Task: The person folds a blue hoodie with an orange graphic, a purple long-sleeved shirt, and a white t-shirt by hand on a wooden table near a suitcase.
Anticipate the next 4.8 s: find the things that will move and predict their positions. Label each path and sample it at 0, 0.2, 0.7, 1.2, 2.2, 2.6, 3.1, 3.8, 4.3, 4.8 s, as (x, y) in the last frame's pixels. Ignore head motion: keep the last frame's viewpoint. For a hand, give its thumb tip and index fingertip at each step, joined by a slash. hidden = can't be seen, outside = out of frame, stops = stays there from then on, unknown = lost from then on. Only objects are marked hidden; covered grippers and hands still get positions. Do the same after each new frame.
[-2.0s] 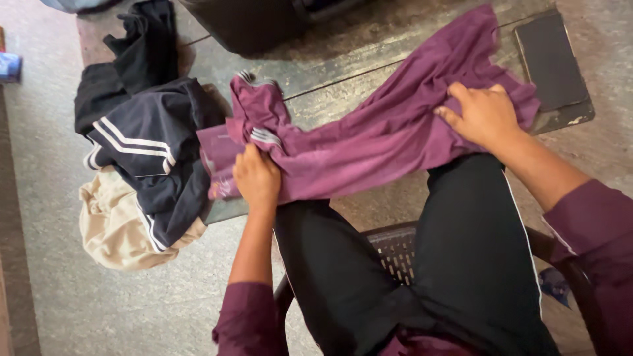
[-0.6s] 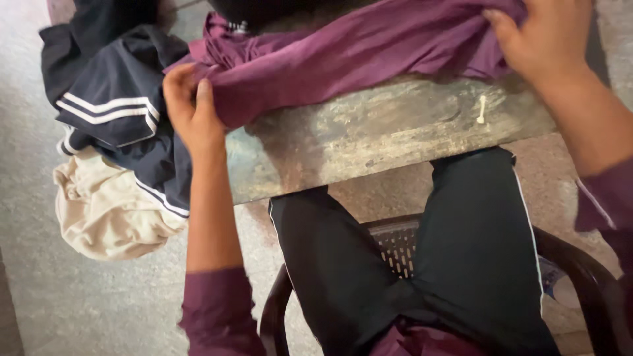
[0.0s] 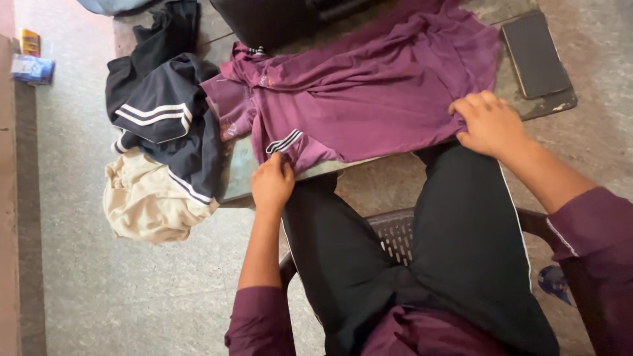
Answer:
purple shirt: (361, 99) (361, 104) (360, 113) (359, 117) (357, 114) (378, 140) (386, 121) (370, 78) (371, 95) (341, 61)
left hand: (286, 163)/(283, 159) (284, 165)/(278, 163) (287, 175)/(279, 172) (293, 182)/(281, 174) (231, 160)/(228, 150) (255, 221)/(251, 217) (191, 256)/(194, 239) (257, 171)/(247, 165) (238, 183)/(236, 176) (192, 96)/(183, 83)
right hand: (463, 136)/(453, 113) (462, 136)/(453, 113) (452, 140)/(449, 112) (453, 139)/(454, 117) (464, 129)/(470, 115) (554, 94)/(553, 92) (564, 90)/(560, 88) (481, 103)/(502, 95) (503, 135)/(500, 126) (477, 23)/(490, 21)

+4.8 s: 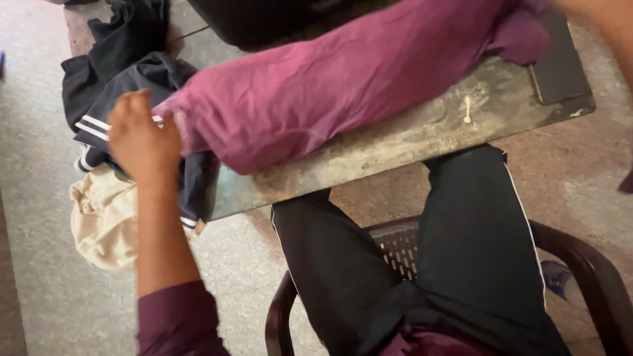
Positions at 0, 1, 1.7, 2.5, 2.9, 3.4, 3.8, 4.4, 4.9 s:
purple shirt: (346, 84) (105, 118) (159, 129) (113, 121) (117, 111) (102, 109) (124, 128) stops
left hand: (163, 113)/(150, 97) outside (205, 147)/(183, 139) (33, 77)/(21, 88) (180, 95)/(155, 78) (186, 136)/(171, 119) outside outside (230, 10)/(228, 21)
right hand: (505, 13)/(519, 8) (487, 113)/(501, 92) (430, 108)/(437, 84) (434, 103)/(438, 81) (432, 102)/(436, 80) (431, 99)/(437, 78) (430, 101)/(435, 80) (431, 97)/(434, 77) (431, 95)/(434, 76)

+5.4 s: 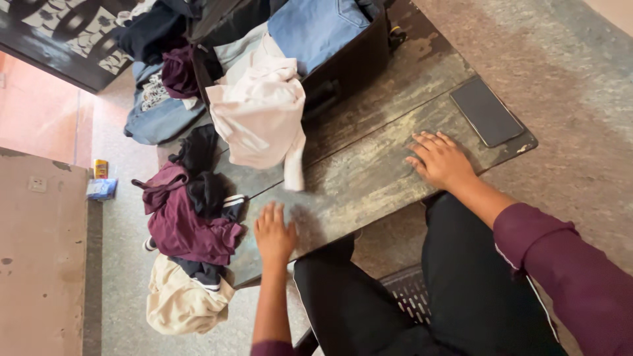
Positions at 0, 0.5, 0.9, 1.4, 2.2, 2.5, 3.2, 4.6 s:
white t-shirt: (259, 114) (259, 114) (259, 114) (259, 114) (259, 114) (259, 114) (259, 114) (245, 111)
left hand: (292, 220)/(280, 206) (288, 251)/(275, 237) (288, 246)/(274, 234) (288, 232)/(284, 231) (290, 250)/(285, 233) (293, 241)/(282, 233) (301, 261)/(290, 250) (265, 160)/(260, 156)
right hand: (409, 160)/(411, 145) (411, 161)/(412, 147) (411, 158)/(413, 145) (398, 194)/(402, 156) (396, 202)/(398, 171) (389, 204)/(392, 172) (416, 242)/(406, 199) (410, 236)/(402, 197)

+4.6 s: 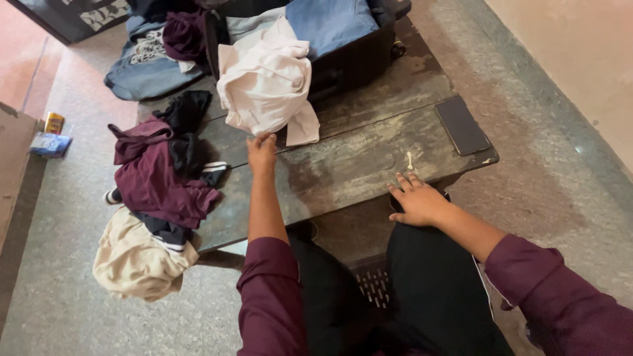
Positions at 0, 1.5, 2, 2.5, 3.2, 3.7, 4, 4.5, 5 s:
white t-shirt: (265, 89) (277, 95) (280, 99) (280, 91) (279, 94) (286, 90) (282, 91) (280, 99) (287, 109)
left hand: (273, 134)/(267, 133) (299, 176)/(288, 162) (298, 206)/(287, 185) (299, 154)/(301, 151) (314, 176)/(314, 175) (314, 181)/(314, 176) (311, 183)/(309, 176) (316, 205)/(317, 200) (326, 212)/(326, 204)
right hand: (394, 218)/(391, 184) (394, 222)/(391, 188) (395, 225)/(392, 193) stops

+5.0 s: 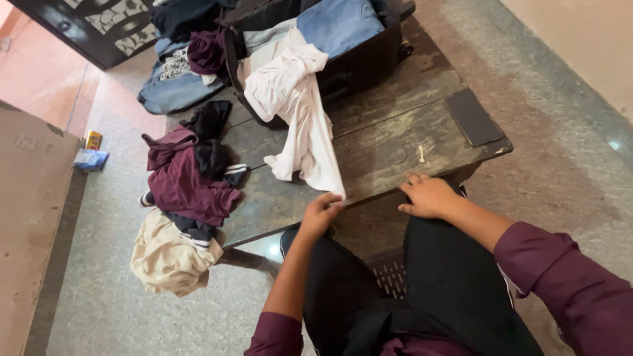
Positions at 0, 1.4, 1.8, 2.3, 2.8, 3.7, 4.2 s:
white t-shirt: (297, 109) (343, 160) (344, 138) (345, 151) (344, 146) stops
left hand: (339, 205)/(338, 197) (290, 177)/(291, 187) (247, 180)/(257, 171) (302, 190)/(285, 174) (307, 185)/(300, 175) (297, 183)/(292, 175) (297, 183)/(292, 174)
right hand: (403, 212)/(401, 186) (419, 134)/(416, 135) (434, 71)/(439, 64) (409, 156)/(412, 136) (410, 150)/(410, 134) (456, 130)/(473, 111) (458, 128)/(473, 111)

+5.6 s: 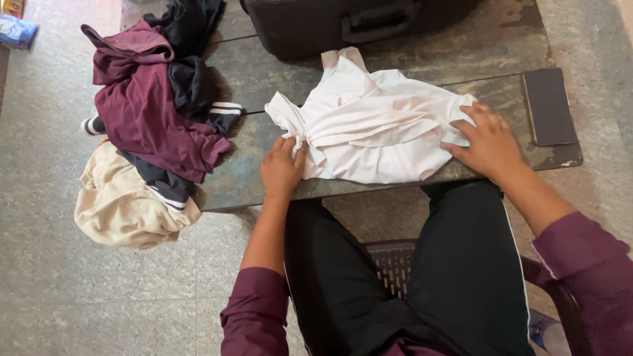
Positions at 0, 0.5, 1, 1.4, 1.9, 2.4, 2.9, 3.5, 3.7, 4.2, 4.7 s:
white t-shirt: (371, 127) (395, 136) (389, 122) (392, 115) (341, 75) (374, 118) (379, 114) stops
left hand: (306, 147)/(297, 141) (197, 138)/(213, 113) (269, 145)/(241, 118) (341, 133)/(336, 107) (190, 63)/(186, 61) (283, 163)/(268, 146) (288, 156)/(279, 140) stops
right hand: (448, 145)/(458, 121) (592, 39)/(561, 36) (443, 124)/(450, 117) (423, 181)/(421, 154) (514, 44)/(516, 28) (437, 154)/(444, 123) (438, 164)/(443, 126) stops

